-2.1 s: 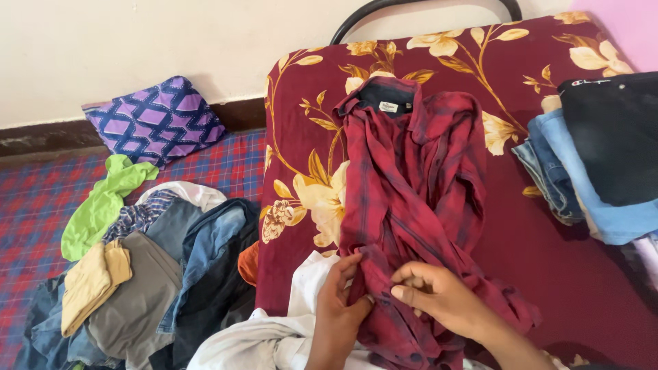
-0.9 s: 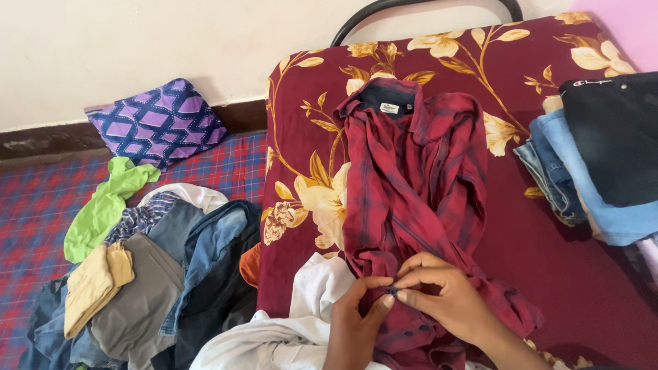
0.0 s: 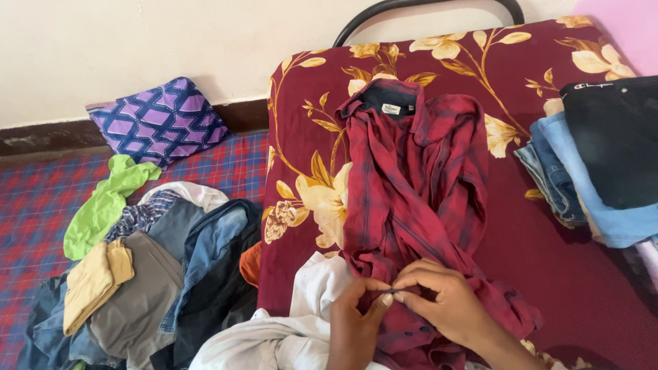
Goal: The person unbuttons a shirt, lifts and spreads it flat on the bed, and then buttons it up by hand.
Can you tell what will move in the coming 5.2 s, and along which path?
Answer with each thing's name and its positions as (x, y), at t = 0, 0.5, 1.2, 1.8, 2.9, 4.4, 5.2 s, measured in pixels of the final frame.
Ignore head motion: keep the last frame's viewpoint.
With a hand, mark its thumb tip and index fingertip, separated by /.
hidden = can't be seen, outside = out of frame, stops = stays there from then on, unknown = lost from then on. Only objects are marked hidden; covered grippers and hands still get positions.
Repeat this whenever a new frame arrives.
red plaid shirt: (418, 222) (417, 223) (418, 223) (421, 224) (419, 218) (397, 260) (493, 261)
left hand: (390, 296)/(386, 292) (385, 296)/(380, 291) (387, 301)/(382, 296) (386, 299)/(383, 291) (370, 274)/(374, 269) (277, 216)/(281, 212) outside
right hand: (401, 299)/(398, 290) (395, 297)/(398, 290) (394, 300)/(398, 294) (400, 294)/(401, 286) (436, 270)/(442, 265) (547, 90)/(538, 107) outside

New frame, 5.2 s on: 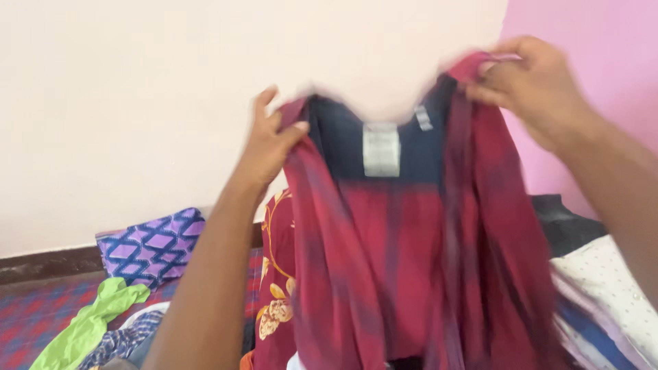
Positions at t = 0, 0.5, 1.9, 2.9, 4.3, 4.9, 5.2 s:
red plaid shirt: (406, 272) (386, 279) (370, 291) (373, 291) (384, 286) (375, 285) (374, 288)
left hand: (296, 125)/(286, 114) (398, 360)/(373, 324) (344, 348)/(337, 337) (354, 347)/(354, 336) (360, 360)/(359, 334) (283, 342)/(281, 328) outside/(383, 356)
right hand: (476, 88)/(474, 63) (426, 350)/(425, 324) (471, 343)/(468, 343) (445, 351)/(455, 321) (443, 344)/(447, 326) (425, 325)/(423, 314) (427, 356)/(422, 333)

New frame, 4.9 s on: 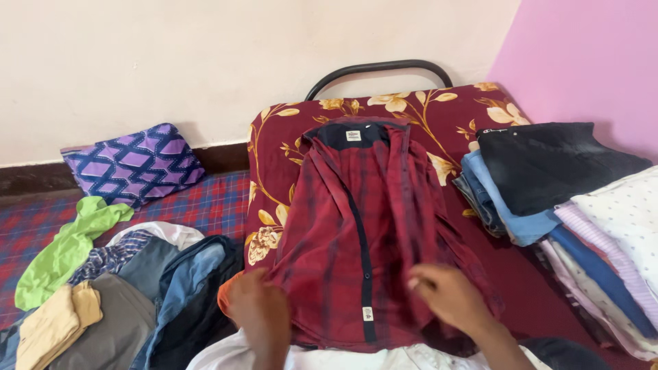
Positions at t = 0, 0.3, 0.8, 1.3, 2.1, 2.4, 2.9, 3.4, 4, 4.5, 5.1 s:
red plaid shirt: (368, 234) (366, 235) (365, 233) (367, 233) (367, 223) (373, 225) (364, 220) stops
left hand: (267, 289)/(265, 275) (385, 324)/(371, 302) (380, 333)/(368, 315) (385, 330)/(383, 333) (362, 281)/(359, 290) (365, 273)/(361, 272) (363, 275)/(361, 269) (366, 268)/(365, 264) (366, 268)/(366, 266) (367, 272)/(368, 272) (365, 274)/(362, 271)
right hand: (418, 277)/(416, 265) (416, 305)/(412, 282) (416, 315)/(414, 306) (453, 272)/(450, 267) (378, 278)/(381, 276) (379, 284)/(379, 279) (378, 274)/(376, 266) (374, 274)/(379, 269) (376, 275)/(378, 269) (374, 274)/(376, 272) (376, 284)/(375, 283)

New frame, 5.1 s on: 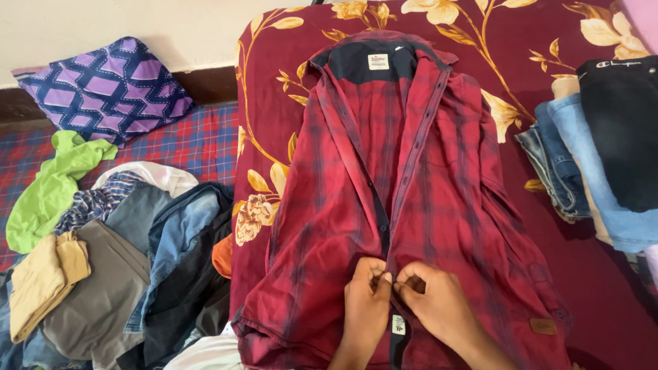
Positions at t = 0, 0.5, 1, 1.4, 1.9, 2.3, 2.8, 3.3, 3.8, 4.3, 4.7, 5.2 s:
red plaid shirt: (392, 203) (392, 202) (393, 208) (410, 219) (415, 224) (412, 219) (406, 212) stops
left hand: (387, 273)/(384, 267) (388, 273)/(381, 263) (373, 268)/(372, 254) (318, 283)/(316, 279) (308, 312)/(305, 302) (400, 293)/(403, 286) (387, 294)/(397, 276) (407, 292)/(404, 282) (403, 297)/(403, 288) (399, 284)/(400, 287) stops
right hand: (401, 287)/(400, 285) (399, 278)/(402, 287) (397, 294)/(399, 287) (426, 302)/(428, 288) (460, 366)/(447, 343) (438, 364)/(441, 357) (415, 293)/(424, 285) (416, 287)/(420, 284) (420, 295)/(422, 290) (413, 289)/(416, 279) (416, 289)/(412, 284) (407, 293)/(411, 283)

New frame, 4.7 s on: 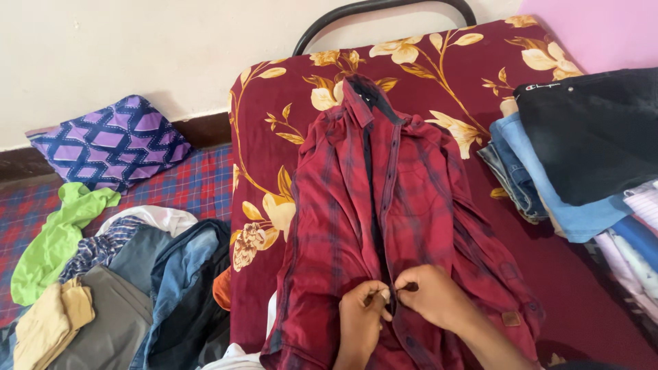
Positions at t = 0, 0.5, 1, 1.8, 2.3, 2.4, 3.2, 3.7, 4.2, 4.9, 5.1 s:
right hand: (401, 294)/(398, 291) (393, 298)/(396, 289) (398, 297)/(397, 295) (398, 298)/(397, 290) (396, 299)/(395, 291) (398, 297)/(396, 290) (397, 299)/(406, 293) (395, 307)/(401, 300) (397, 304)/(399, 300) (393, 301)/(398, 305) (399, 290)/(399, 298)

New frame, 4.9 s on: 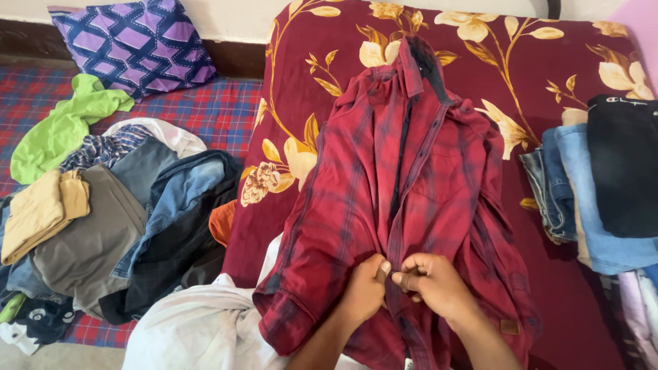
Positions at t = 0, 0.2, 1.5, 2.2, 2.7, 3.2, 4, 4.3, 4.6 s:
red plaid shirt: (399, 208) (398, 208) (428, 236) (409, 232) (407, 234) (402, 229) (399, 235) (393, 230) (393, 228)
left hand: (387, 263)/(383, 275) (389, 260)/(389, 270) (397, 293)/(398, 285) (396, 293)/(395, 278) (394, 296)/(395, 292) (385, 291)/(390, 290) (390, 283)/(386, 287) (380, 274)/(377, 277) (380, 281)/(375, 271)
right hand: (394, 277)/(398, 282) (404, 268)/(401, 276) (412, 282)/(413, 276) (414, 296)/(422, 292) (410, 301)/(417, 296) (400, 293)/(404, 295) (395, 292)/(398, 287) (391, 287)/(393, 283) (389, 283)/(391, 289)

